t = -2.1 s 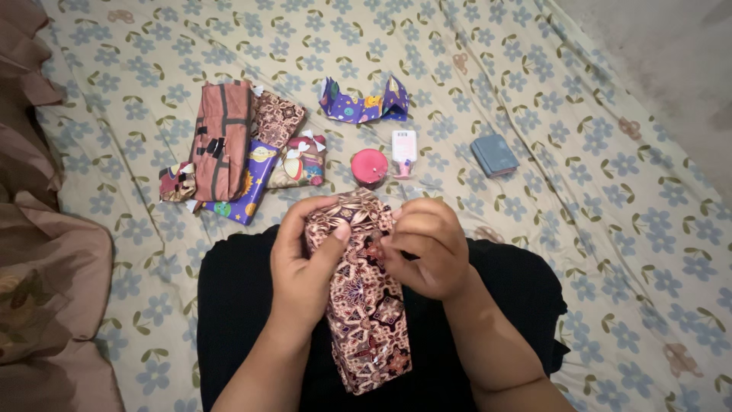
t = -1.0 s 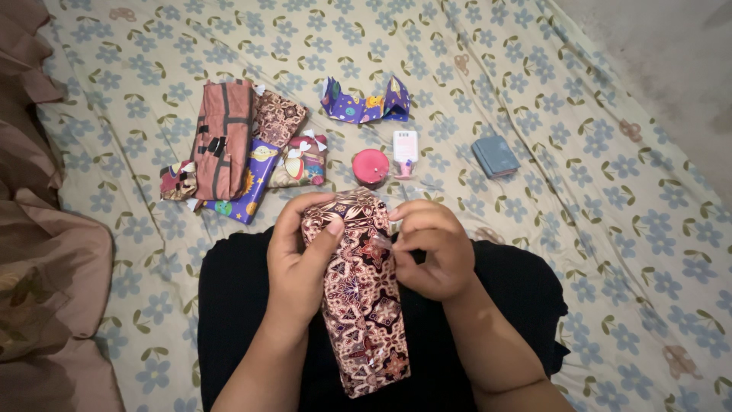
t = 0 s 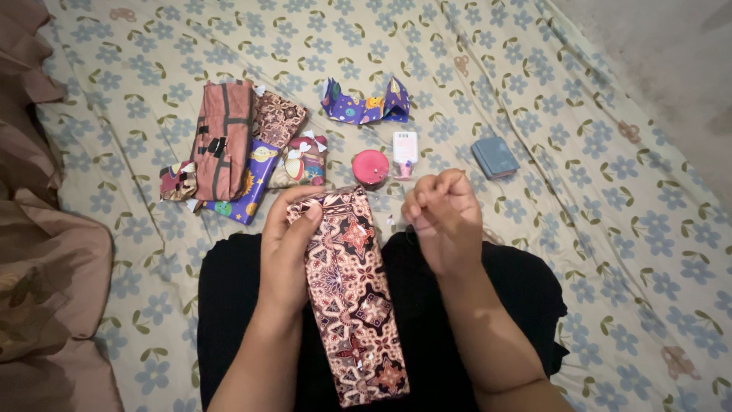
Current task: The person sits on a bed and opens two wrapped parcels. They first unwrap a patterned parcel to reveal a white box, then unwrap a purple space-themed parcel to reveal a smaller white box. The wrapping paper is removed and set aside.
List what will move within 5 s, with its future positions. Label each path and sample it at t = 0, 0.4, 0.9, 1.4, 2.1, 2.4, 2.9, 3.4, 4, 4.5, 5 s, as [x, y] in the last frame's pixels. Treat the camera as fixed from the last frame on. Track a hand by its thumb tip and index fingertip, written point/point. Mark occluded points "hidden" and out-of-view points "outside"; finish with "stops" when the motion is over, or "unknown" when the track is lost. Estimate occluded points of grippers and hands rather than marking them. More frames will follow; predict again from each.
brown batik-patterned wrapping paper: [350, 298] [353, 287] [346, 296] [330, 290] [400, 294] [411, 296] [396, 285] [409, 251] [379, 247] [346, 211] [400, 177]
small piece of clear tape: [397, 193] [402, 180] [395, 181] [396, 176] hidden hidden hidden hidden hidden hidden hidden
left hand: [314, 211]/[320, 190] [333, 218]/[322, 189] [304, 209]/[323, 201] [290, 189]/[303, 187] [397, 187]/[401, 215] [418, 202]/[418, 216] [419, 239]/[411, 171] [405, 260]/[397, 179] [355, 177]/[354, 178] [279, 131]/[273, 144] [373, 212]/[358, 185]
right hand: [433, 194]/[440, 191] [431, 174]/[422, 167] [415, 175]/[409, 170] [405, 176]/[410, 186] [434, 197]/[431, 180] [447, 190]/[443, 194] [457, 194]/[454, 199] [490, 179]/[483, 183] [451, 146]/[443, 142] [360, 194]/[356, 179] [412, 165]/[434, 152]

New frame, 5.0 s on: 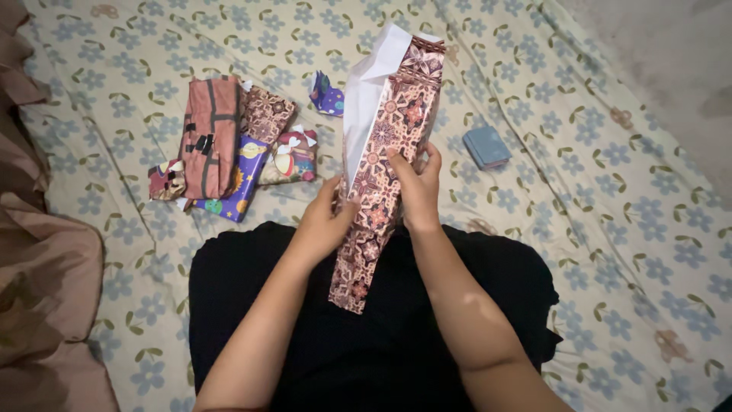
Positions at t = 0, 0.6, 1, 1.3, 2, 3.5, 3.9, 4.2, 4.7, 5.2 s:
brown batik-patterned wrapping paper: [384, 166] [371, 178] [366, 168] [360, 167] [372, 147] [338, 205] [286, 161] [273, 154] [305, 149] [338, 172]
long white box: hidden [383, 157] hidden hidden hidden [380, 182] [446, 135] [452, 147] [431, 119] [431, 119]
left hand: [358, 201]/[343, 175] [302, 190]/[293, 184] [337, 88]/[319, 76] [311, 66]/[316, 58] [284, 56]/[280, 65] [285, 169]/[298, 157] [199, 161]/[208, 134] [196, 158]/[206, 132] [220, 156]/[237, 132] [286, 160]/[274, 134]
right hand: [395, 153]/[419, 141] [418, 153]/[417, 126] [365, 188]/[407, 132] [361, 197]/[397, 134] [380, 182]/[414, 127] [388, 178]/[379, 176] [466, 135]/[447, 131] [463, 139]/[454, 138] [419, 109]/[383, 119] [393, 157]/[393, 138]

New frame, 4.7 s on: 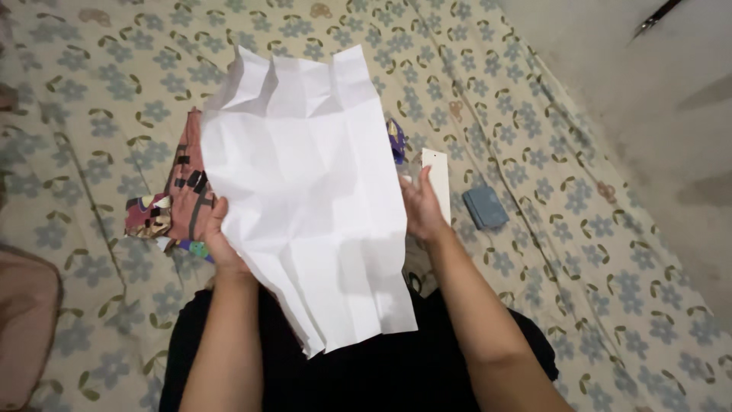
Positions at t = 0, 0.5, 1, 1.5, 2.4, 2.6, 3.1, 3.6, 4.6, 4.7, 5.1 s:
brown batik-patterned wrapping paper: [311, 200] [342, 225] [360, 224] [356, 217] [327, 203] [328, 198] [371, 201] [406, 176] [367, 207] [373, 216] [368, 205]
left hand: [223, 203]/[242, 177] [294, 212]/[281, 183] [311, 220]/[309, 198] [264, 217]/[286, 194] [280, 212]/[284, 203] [278, 211]/[288, 197] [322, 218]/[308, 194] [282, 202]/[295, 199] [347, 248]/[363, 242] [344, 247]/[360, 241] [316, 237]/[323, 235]
right hand: [423, 170]/[385, 173] [397, 214]/[396, 195] [417, 213]/[422, 194] [418, 240]/[424, 186] [407, 228]/[413, 201] [412, 221]/[424, 203] [430, 198]/[437, 196] [445, 204]/[443, 195] [390, 262]/[414, 203] [398, 277]/[399, 218] [434, 255]/[427, 233]

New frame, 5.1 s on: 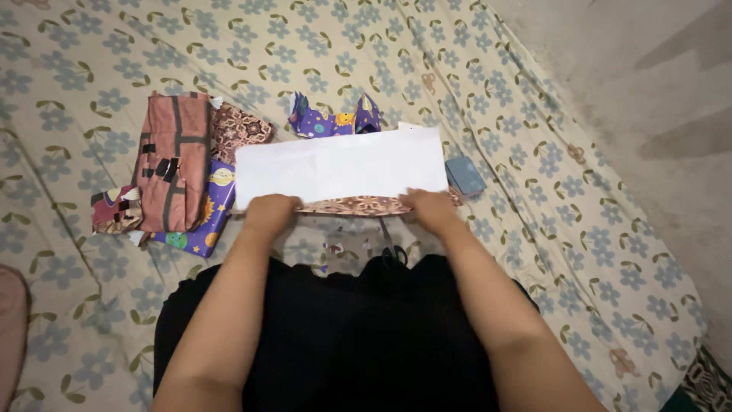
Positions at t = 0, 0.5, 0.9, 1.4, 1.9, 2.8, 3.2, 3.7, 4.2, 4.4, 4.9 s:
brown batik-patterned wrapping paper: [341, 174] [348, 174] [345, 174] [348, 181] [393, 155] [338, 115] [359, 144] [363, 168] [400, 154] [372, 187] [362, 196]
left hand: [290, 211]/[298, 208] [237, 183]/[235, 193] [217, 201]/[230, 190] [319, 209]/[302, 173] [362, 215]/[353, 154] [254, 131]/[252, 130] [289, 175]/[274, 136] [280, 174]/[273, 156] [305, 205]/[301, 201] [318, 244]/[319, 229] [312, 190]/[299, 184]
right hand: [411, 219]/[402, 198] [459, 190]/[458, 186] [459, 198]/[456, 199] [438, 222]/[431, 215] [463, 177]/[460, 183] [432, 157]/[424, 148] [451, 152]/[470, 124] [458, 166]/[457, 157] [500, 169]/[507, 178] [446, 193]/[451, 184] [418, 172]/[418, 183]

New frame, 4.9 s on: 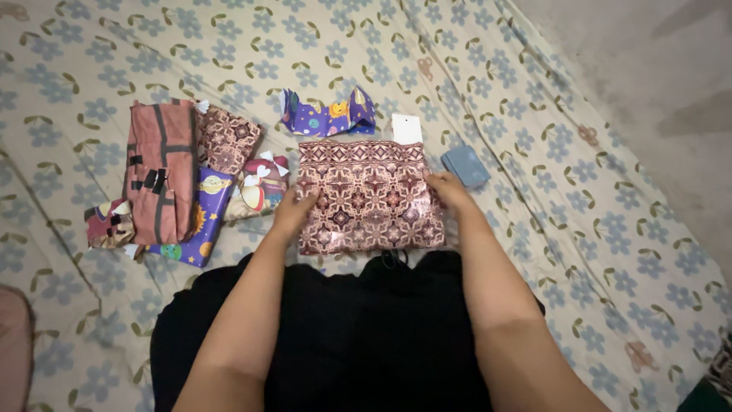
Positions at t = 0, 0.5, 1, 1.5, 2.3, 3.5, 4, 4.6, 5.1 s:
brown batik-patterned wrapping paper: [366, 197] [371, 203] [368, 189] [370, 165] [372, 184] [365, 159] [347, 179] [357, 188] [363, 197]
left hand: [315, 193]/[303, 187] [314, 201]/[308, 203] [310, 189]/[307, 184] [296, 170]/[272, 154] [292, 169]/[270, 147] [283, 171]/[292, 167] [301, 183]/[271, 190] [307, 173]/[305, 158] [320, 182]/[320, 161]
right hand: [422, 170]/[424, 180] [424, 183]/[429, 179] [433, 184]/[433, 172] [448, 157]/[450, 143] [453, 147]/[459, 146] [460, 169]/[459, 162] [358, 252]/[342, 242] [447, 139]/[408, 145] [440, 135]/[419, 139]

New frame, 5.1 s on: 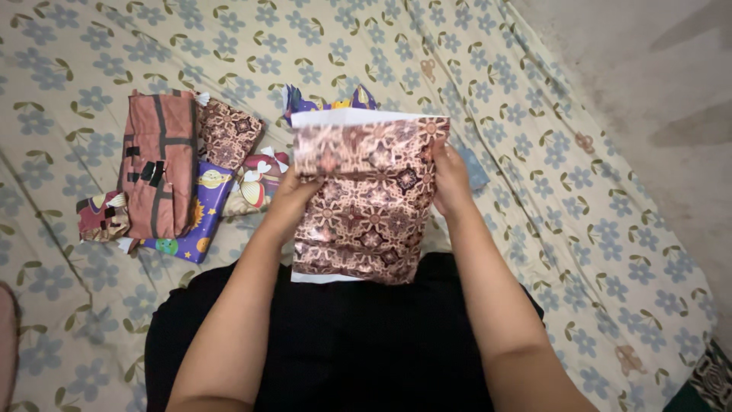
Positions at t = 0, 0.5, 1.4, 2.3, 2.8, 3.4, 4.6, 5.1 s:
brown batik-patterned wrapping paper: [364, 197] [359, 186] [350, 192] [302, 148] [343, 175] [359, 147] [349, 206] [357, 170]
left hand: [321, 180]/[321, 160] [300, 163]/[297, 174] [287, 163]/[292, 167] [221, 151]/[226, 143] [279, 160]/[283, 162] [264, 164]/[227, 155] [255, 174]/[228, 172] [296, 171]/[301, 171]
right hand: [443, 137]/[421, 140] [446, 134]/[441, 132] [435, 144]/[439, 142] [405, 210]/[401, 207] [396, 174]/[395, 167] [413, 148]/[411, 151] [439, 168]/[442, 166] [523, 134]/[516, 133]

